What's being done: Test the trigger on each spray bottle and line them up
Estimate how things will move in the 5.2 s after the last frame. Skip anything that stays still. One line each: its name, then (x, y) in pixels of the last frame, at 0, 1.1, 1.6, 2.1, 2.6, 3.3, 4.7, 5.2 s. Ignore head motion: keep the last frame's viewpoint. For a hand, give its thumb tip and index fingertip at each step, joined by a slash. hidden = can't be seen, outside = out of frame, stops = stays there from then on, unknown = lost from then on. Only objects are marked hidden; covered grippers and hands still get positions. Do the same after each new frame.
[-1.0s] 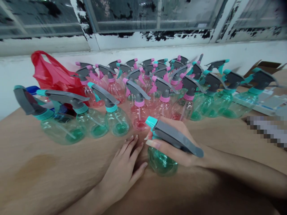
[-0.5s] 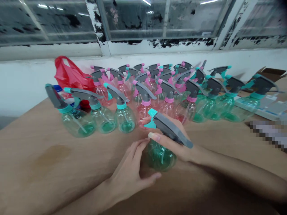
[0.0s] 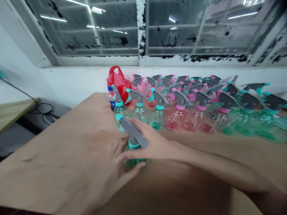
green spray bottle with grey and teal trigger: (134, 148) (99, 114) (100, 111) stops
green spray bottle with grey and teal trigger: (121, 110) (119, 114) (119, 123) (149, 145) (187, 147) hidden (196, 136) (195, 136)
left hand: (140, 159)/(135, 143) (104, 118)/(100, 109) (95, 126)/(92, 118) (156, 160)/(149, 133) (203, 169)/(190, 133) (181, 163)/(180, 140) (180, 159)/(179, 142) (180, 159)/(179, 142)
right hand: (118, 163)/(119, 128) (115, 99)/(119, 94) (115, 107)/(116, 99) (155, 149)/(147, 119) (189, 134)/(189, 124) unknown

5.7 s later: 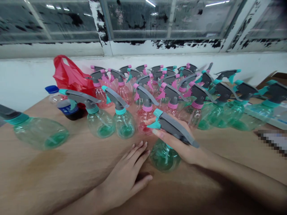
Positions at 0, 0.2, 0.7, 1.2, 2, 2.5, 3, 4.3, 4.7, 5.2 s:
left hand: (151, 177)/(152, 153) (150, 176)/(151, 153) (151, 177)/(152, 153) (151, 177)/(150, 153) (151, 177)/(150, 153) (151, 177)/(150, 154) (151, 177)/(151, 154) (148, 171)/(147, 150) stops
right hand: (155, 134)/(152, 128) (155, 134)/(151, 127) (155, 134)/(152, 129) (154, 135)/(150, 130) (155, 136)/(158, 137) (154, 135)/(150, 121) (154, 136)/(149, 121) (154, 138)/(151, 129) (155, 134)/(157, 136) (155, 135)/(157, 134)

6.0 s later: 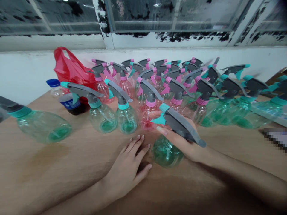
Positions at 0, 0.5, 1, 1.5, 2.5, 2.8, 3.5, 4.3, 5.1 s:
green spray bottle with grey and teal trigger: (168, 144) (169, 146) (168, 146) (169, 146) (169, 146) (170, 147) (102, 181) (70, 127) (72, 118)
right hand: (158, 130)/(156, 125) (157, 134)/(152, 123) (158, 133)/(152, 121) (157, 134)/(152, 121) (157, 135)/(156, 125) (157, 135)/(154, 123) (38, 196)/(58, 160) (80, 115)/(85, 103) (76, 100)/(90, 92)

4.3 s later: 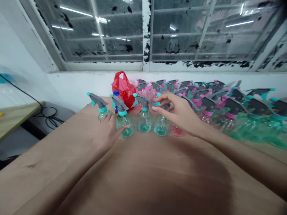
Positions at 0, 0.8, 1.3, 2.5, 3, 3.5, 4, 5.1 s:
green spray bottle with grey and teal trigger: (124, 121) (124, 114) stops
green spray bottle with grey and teal trigger: (144, 117) (144, 117) (149, 135) (208, 151) (207, 145) stops
left hand: (127, 123)/(120, 118) (126, 123)/(120, 113) (147, 146)/(137, 123) (196, 175)/(191, 142) (186, 163)/(184, 146) stops
right hand: (155, 109)/(155, 103) (140, 102)/(145, 98) (145, 116)/(155, 120) (209, 133)/(207, 126) (208, 127)/(206, 121) (209, 128)/(204, 119) (210, 127)/(206, 122) (208, 126)/(205, 122)

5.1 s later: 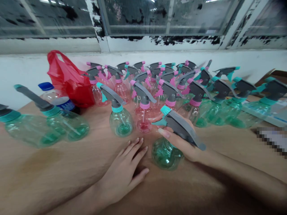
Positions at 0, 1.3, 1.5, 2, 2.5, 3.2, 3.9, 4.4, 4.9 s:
green spray bottle with grey and teal trigger: (168, 148) (169, 155) (169, 156) (169, 156) (169, 155) (167, 152) stops
right hand: (159, 132)/(157, 126) (160, 147)/(155, 134) (159, 146)/(156, 135) (158, 146)/(154, 134) (159, 146)/(154, 134) (157, 140)/(154, 128) (158, 140)/(154, 128) (160, 141)/(149, 128) unknown

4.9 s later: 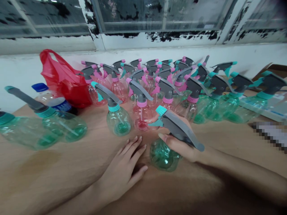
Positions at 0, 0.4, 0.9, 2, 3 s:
green spray bottle with grey and teal trigger: (164, 149) (164, 149) (165, 149) (165, 157) (50, 164)
left hand: (146, 166)/(147, 146) (146, 166)/(147, 146) (146, 167)/(146, 147) (149, 174)/(149, 148) (82, 150)/(75, 138)

